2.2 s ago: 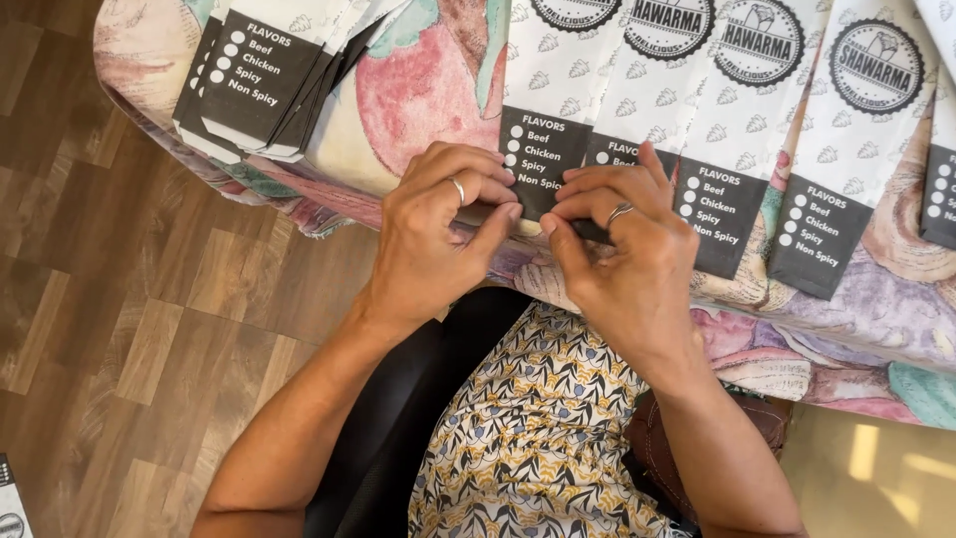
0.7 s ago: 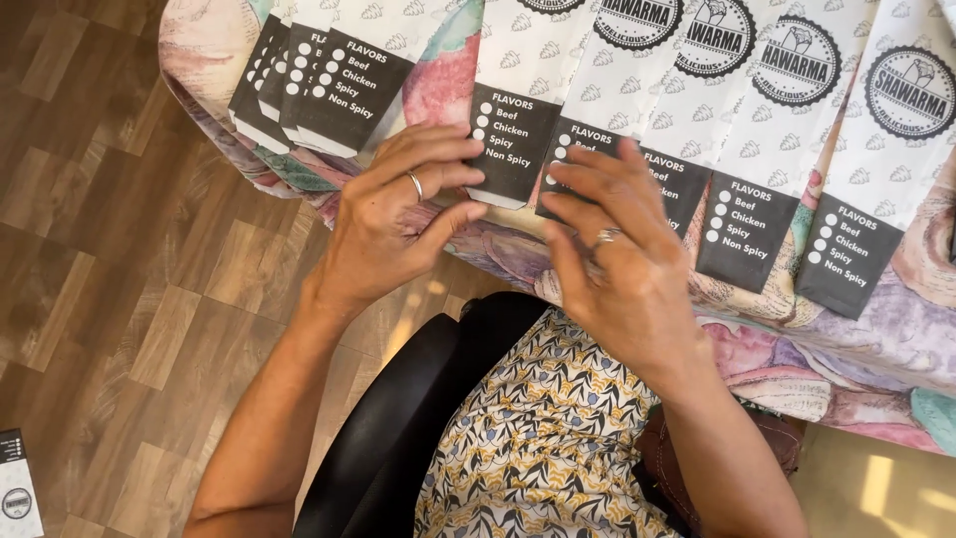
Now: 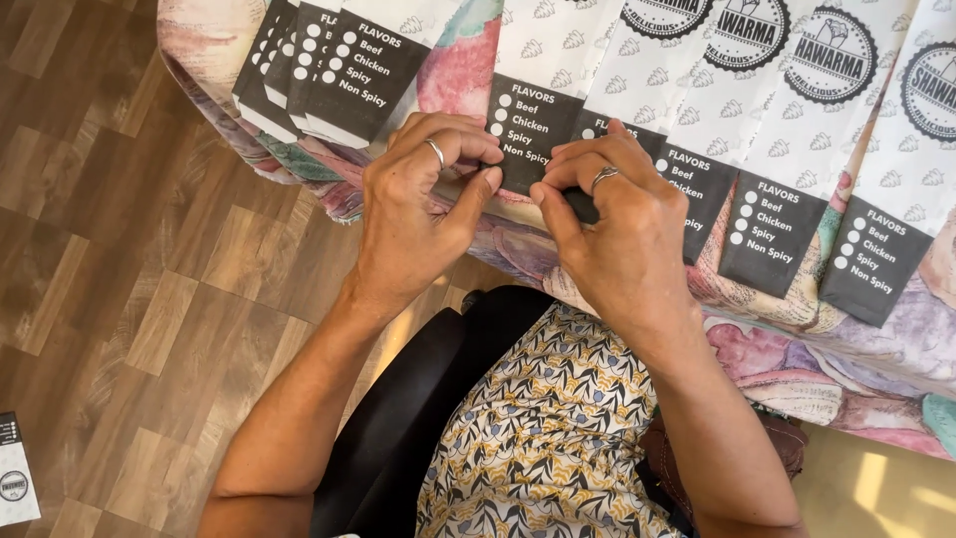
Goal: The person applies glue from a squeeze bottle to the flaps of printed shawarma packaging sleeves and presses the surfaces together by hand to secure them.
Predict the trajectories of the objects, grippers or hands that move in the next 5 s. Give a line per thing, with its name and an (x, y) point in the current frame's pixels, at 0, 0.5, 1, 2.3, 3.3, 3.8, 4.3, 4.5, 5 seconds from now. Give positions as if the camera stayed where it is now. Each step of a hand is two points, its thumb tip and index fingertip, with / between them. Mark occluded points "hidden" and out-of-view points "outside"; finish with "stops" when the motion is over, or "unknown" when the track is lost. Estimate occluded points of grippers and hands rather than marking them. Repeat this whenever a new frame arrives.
black and white shawarma sleeve: (544, 63) (546, 57) (559, 39) stops
black and white shawarma sleeve: (381, 33) (389, 13) hidden (456, 27) (493, 4) (476, 0) stops
left hand: (490, 170)/(497, 159) (426, 88)/outside unknown
right hand: (537, 184)/(548, 190) (543, 187)/(538, 170) (544, 191)/(542, 171) (430, 179)/(445, 165) (448, 168)/(468, 128) outside outside outside (911, 375)/outside

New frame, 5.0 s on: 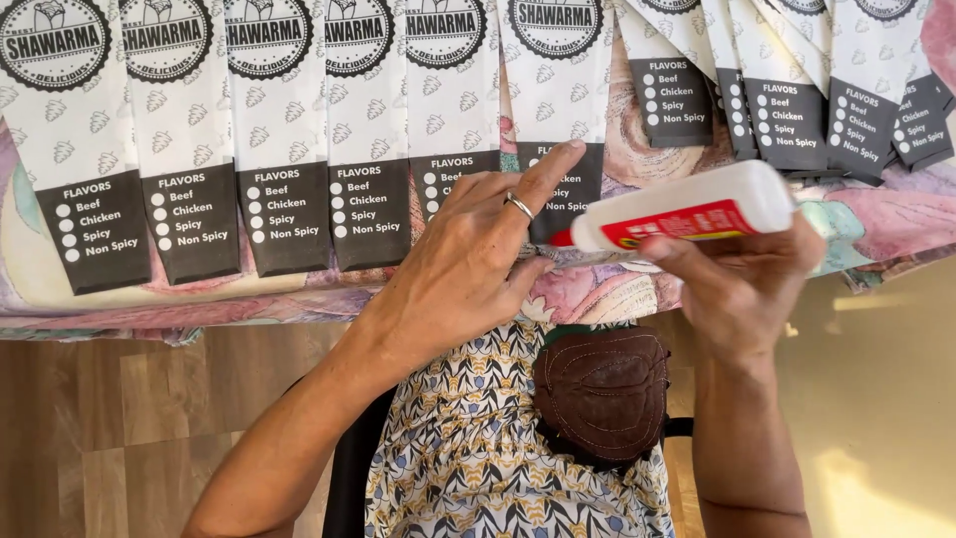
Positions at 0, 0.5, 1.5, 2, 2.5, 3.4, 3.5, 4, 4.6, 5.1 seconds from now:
white glue bottle with red nozzle: (680, 214) (765, 217) (690, 210) (764, 182) (640, 187) (606, 209) (645, 206) (569, 216) (572, 208) (449, 215)
left hand: (550, 266)/(567, 144) (556, 236)/(554, 134) (515, 225)/(571, 125) (481, 211)/(516, 126) (473, 262)/(479, 151) (480, 258)/(469, 149) (478, 248)/(469, 148) (439, 243)/(461, 153) (364, 247)/(352, 162) (354, 286)/(333, 180)
right hand: (658, 256)/(782, 211) (731, 252)/(841, 237) (667, 225)/(703, 200) (749, 200)/(758, 193) (619, 211)/(645, 183) (591, 236)/(605, 232) (627, 234)/(645, 236) (554, 243)/(577, 236) (554, 238)/(585, 248) (441, 248)/(451, 227)

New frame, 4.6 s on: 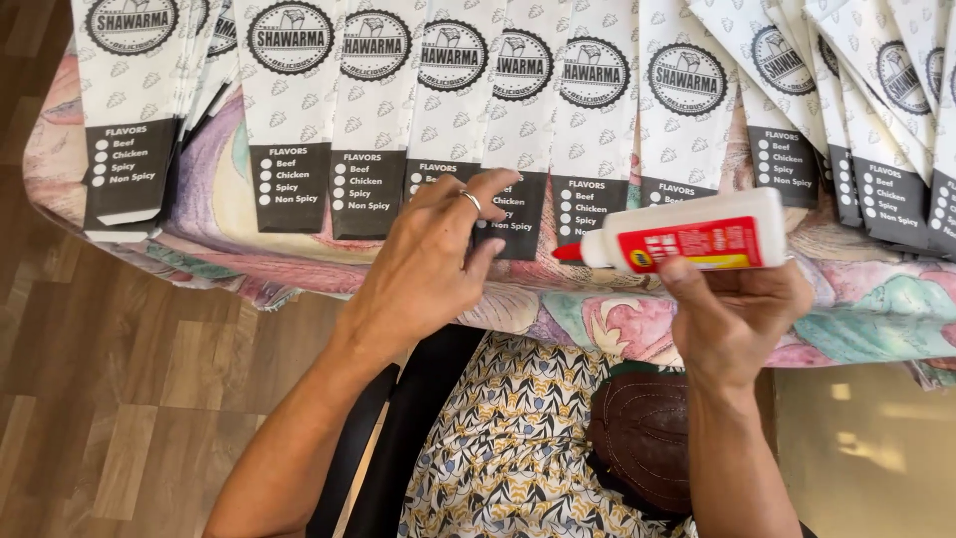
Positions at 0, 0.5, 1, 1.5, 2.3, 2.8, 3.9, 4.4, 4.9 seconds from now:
white glue bottle with red nozzle: (687, 238) (571, 224) (606, 236) (664, 237) (465, 207) (492, 217) (366, 201) (381, 193) (309, 202)
left hand: (495, 241)/(510, 167) (481, 272)/(498, 177) (489, 252)/(494, 174) (465, 220)/(471, 159) (409, 267)/(400, 162) (421, 241)/(401, 162) (335, 260)/(292, 152) (341, 238)/(290, 150) (306, 228)/(290, 148)
right hand: (665, 261)/(693, 275) (568, 251)/(582, 235) (598, 260)/(626, 262) (661, 255)/(684, 267) (485, 229)/(501, 210) (509, 236)/(526, 212) (411, 217)/(425, 194) (435, 206)/(448, 199) (372, 216)/(383, 190)

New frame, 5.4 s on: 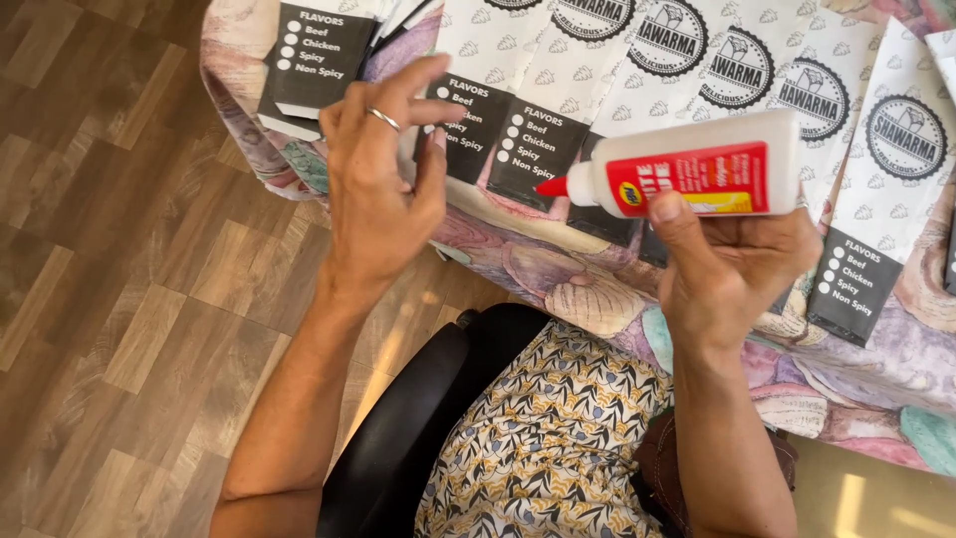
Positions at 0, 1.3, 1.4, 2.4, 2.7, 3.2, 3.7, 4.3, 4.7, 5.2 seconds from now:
white glue bottle with red nozzle: (687, 169) (490, 124) (474, 111) outside outside outside outside outside outside hidden
black and white shawarma sleeve: (884, 191) (884, 191) (884, 191) (884, 191) (884, 191) (903, 209) (938, 217) outside outside outside
black and white shawarma sleeve: (811, 127) (811, 127) (811, 127) (811, 127) (811, 127) (811, 127) (811, 127) (811, 127) (811, 127) (790, 158)
left hand: (444, 131)/(441, 66) (394, 149)/(388, 59) (379, 149)/(389, 61) (742, 229)/(783, 200) (817, 327)/(889, 305) (816, 345)/(864, 320) (844, 325)/(846, 329) (820, 326)/(853, 313) (847, 326)/(869, 306) (810, 322)/(833, 275)
right hand: (656, 187)/(674, 213) (490, 152)/(511, 123) (472, 146)/(495, 118) outside outside (886, 362)/(926, 347) (913, 351)/(913, 352) (895, 334)/(931, 325) (908, 336)/(935, 328) (888, 327)/(899, 294)

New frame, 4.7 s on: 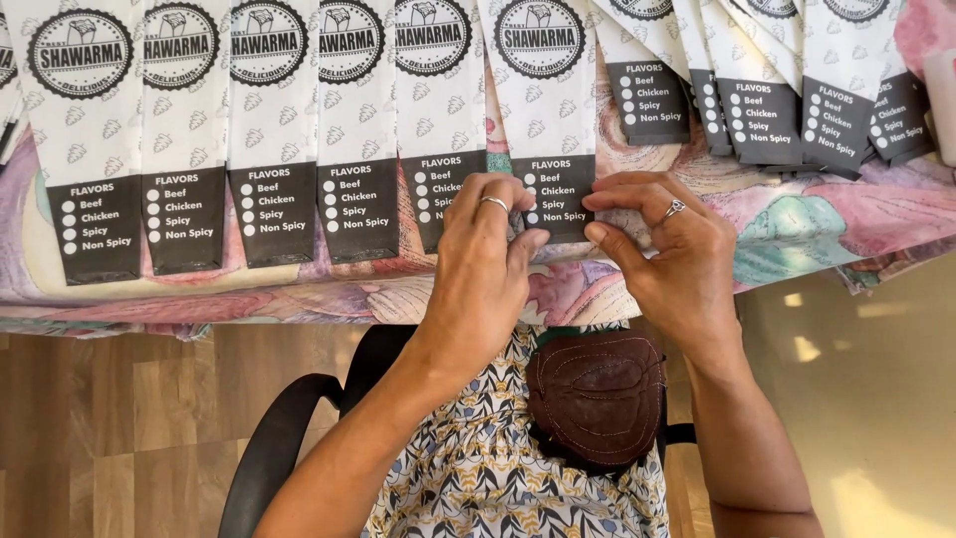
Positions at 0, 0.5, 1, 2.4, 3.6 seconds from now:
black and white shawarma sleeve: (547, 102) (538, 92) (585, 75) stops
black and white shawarma sleeve: (441, 108) (433, 103) (482, 91) (493, 108) (484, 96)
left hand: (539, 237)/(535, 213) (504, 250)/(478, 205) (497, 251)/(486, 206) (509, 235)/(479, 206) (453, 237)/(463, 194)
right hand: (585, 223)/(592, 207) (571, 221)/(552, 190) (536, 235)/(524, 207) (530, 229)/(535, 214) (523, 230)/(500, 214)

